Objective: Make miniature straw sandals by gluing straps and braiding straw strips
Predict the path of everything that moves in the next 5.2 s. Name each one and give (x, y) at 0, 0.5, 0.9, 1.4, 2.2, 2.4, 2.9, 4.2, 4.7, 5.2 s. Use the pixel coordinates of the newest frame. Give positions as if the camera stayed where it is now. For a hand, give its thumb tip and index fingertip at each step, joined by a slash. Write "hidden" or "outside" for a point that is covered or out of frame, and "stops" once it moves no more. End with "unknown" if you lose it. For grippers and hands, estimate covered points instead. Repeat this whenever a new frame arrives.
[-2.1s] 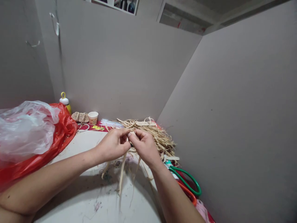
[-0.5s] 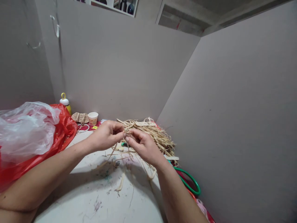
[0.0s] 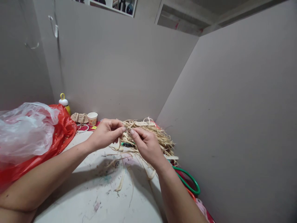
bunch of braided straw strips: (128, 133) (129, 133) (128, 132) (129, 134) (125, 137) (126, 136) (129, 137) (131, 146) (128, 145) (127, 142)
left hand: (127, 129)/(124, 135) (128, 130)/(127, 135) (126, 130)/(128, 132) (128, 130)/(130, 134) (129, 129)/(127, 134) (129, 128)/(128, 134) (133, 132)/(131, 137) (130, 144)/(129, 150) (124, 143)/(125, 145) (128, 143)/(132, 140)
right hand: (131, 131)/(133, 142) (133, 130)/(134, 134) (132, 129)/(132, 135) (129, 132)/(126, 137) (128, 134)/(123, 138) (129, 133)/(125, 136) (132, 131)/(129, 136) (132, 141)/(134, 155) (129, 142)/(137, 147) (128, 133)/(131, 146)

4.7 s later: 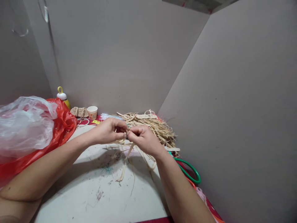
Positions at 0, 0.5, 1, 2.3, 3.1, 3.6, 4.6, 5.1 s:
bunch of braided straw strips: (128, 138) (127, 134) (130, 134) (131, 138) (132, 135) (130, 129) (122, 132) (130, 127)
left hand: (124, 136)/(125, 138) (129, 136)/(133, 133) (131, 138)/(138, 130) (135, 137)/(129, 138) (134, 130)/(131, 134) (127, 124)/(127, 129) (129, 120)/(123, 127) (132, 125)/(130, 130)
right hand: (129, 135)/(138, 140) (128, 125)/(131, 138) (129, 128)/(130, 135) (129, 136)/(132, 142) (131, 133)/(131, 137) (133, 126)/(135, 131) (126, 136)/(123, 138) (127, 127)/(125, 124)

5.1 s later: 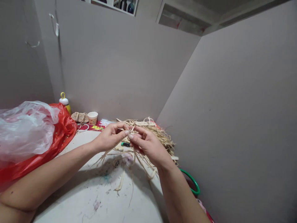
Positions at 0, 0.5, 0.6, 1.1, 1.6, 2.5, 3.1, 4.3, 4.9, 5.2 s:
bunch of braided straw strips: (130, 134) (129, 140) (128, 141) (126, 141) (127, 143) (126, 139) (126, 138) (122, 136) (119, 141) (116, 146)
left hand: (133, 132)/(130, 137) (132, 136)/(130, 141) (131, 138)/(132, 141) (127, 141)/(131, 141) (127, 142)/(130, 138) (127, 138)/(128, 137) (129, 130)/(132, 134) (126, 127)/(124, 129) (123, 136)/(120, 138) (120, 139)/(117, 141)
right hand: (128, 134)/(125, 131) (129, 137)/(132, 148) (130, 137)/(133, 149) (128, 138)/(132, 148) (130, 139)/(131, 149) (129, 137)/(130, 146) (129, 131)/(131, 142) (124, 130)/(126, 131) (121, 137)/(122, 136) (117, 140)/(120, 142)

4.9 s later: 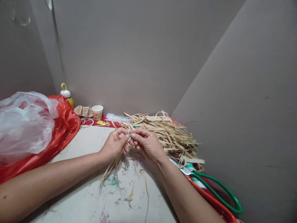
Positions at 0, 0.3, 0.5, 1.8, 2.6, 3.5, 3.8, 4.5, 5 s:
bunch of braided straw strips: (128, 140) (124, 145) (124, 145) (125, 149) (132, 137) (120, 131) (125, 134) (126, 139) (132, 137)
left hand: (133, 134)/(128, 135) (129, 138)/(125, 140) (129, 137)/(124, 140) (132, 140)/(128, 145) (131, 141)/(131, 147) (121, 125)/(124, 128) (130, 137)/(129, 146) (130, 141)/(129, 151) (131, 143)/(126, 153)
right hand: (131, 134)/(131, 134) (125, 138)/(129, 141) (126, 137)/(129, 142) (130, 142)/(132, 142) (138, 131)/(140, 133) (127, 143)/(125, 142) (129, 134)/(129, 135) (128, 135)/(131, 143) (133, 131)/(139, 137)

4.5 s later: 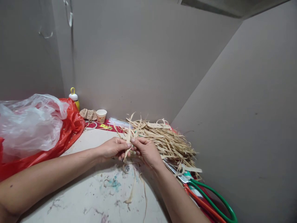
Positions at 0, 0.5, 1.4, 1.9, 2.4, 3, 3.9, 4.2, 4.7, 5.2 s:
bunch of braided straw strips: (129, 142) (135, 142) (130, 137) (104, 130) (108, 137) (111, 138) (109, 138) (110, 137) (110, 137) (114, 137)
single straw strip: hidden hidden hidden hidden hidden hidden (165, 134) (159, 117) (155, 120) hidden
left hand: (134, 145)/(132, 154) (134, 146)/(129, 156) (130, 135)/(134, 135) (106, 118)/(104, 120) (113, 131)/(113, 134) (114, 131)/(114, 134) (116, 131)/(115, 135) (115, 131)/(115, 135) (116, 132)/(115, 135) (119, 130)/(118, 134)
right hand: (131, 139)/(134, 147) (137, 135)/(142, 141) (131, 138)/(131, 139) (152, 120)/(152, 125) (146, 141)/(146, 135) (162, 123)/(164, 121) (163, 132)/(161, 129) (157, 117)/(158, 114) (154, 121)/(153, 119) (116, 131)/(118, 135)

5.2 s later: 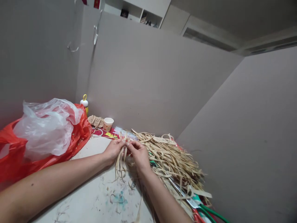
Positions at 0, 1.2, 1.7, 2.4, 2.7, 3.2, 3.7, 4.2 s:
bunch of braided straw strips: (123, 147) (131, 148) (136, 149) (147, 152) (137, 155) (131, 157) (131, 157) (122, 153)
miniature woven straw sandal with strap: (165, 141) (165, 141) (165, 141) (165, 141) (165, 141) (165, 141) (163, 137) (154, 158)
left hand: (128, 140)/(127, 145) (136, 150)/(135, 157) (136, 151)/(132, 156) (129, 139)/(130, 137) (140, 153)/(137, 146) (136, 155)/(133, 155) (133, 156)/(131, 157) (131, 140)/(128, 141)
right hand: (126, 142)/(127, 146) (133, 145)/(135, 150) (142, 141)/(141, 144) (151, 139)/(149, 143) (137, 144)/(137, 152) (149, 133)/(147, 137) (171, 131)/(170, 133) (159, 147)/(156, 150)

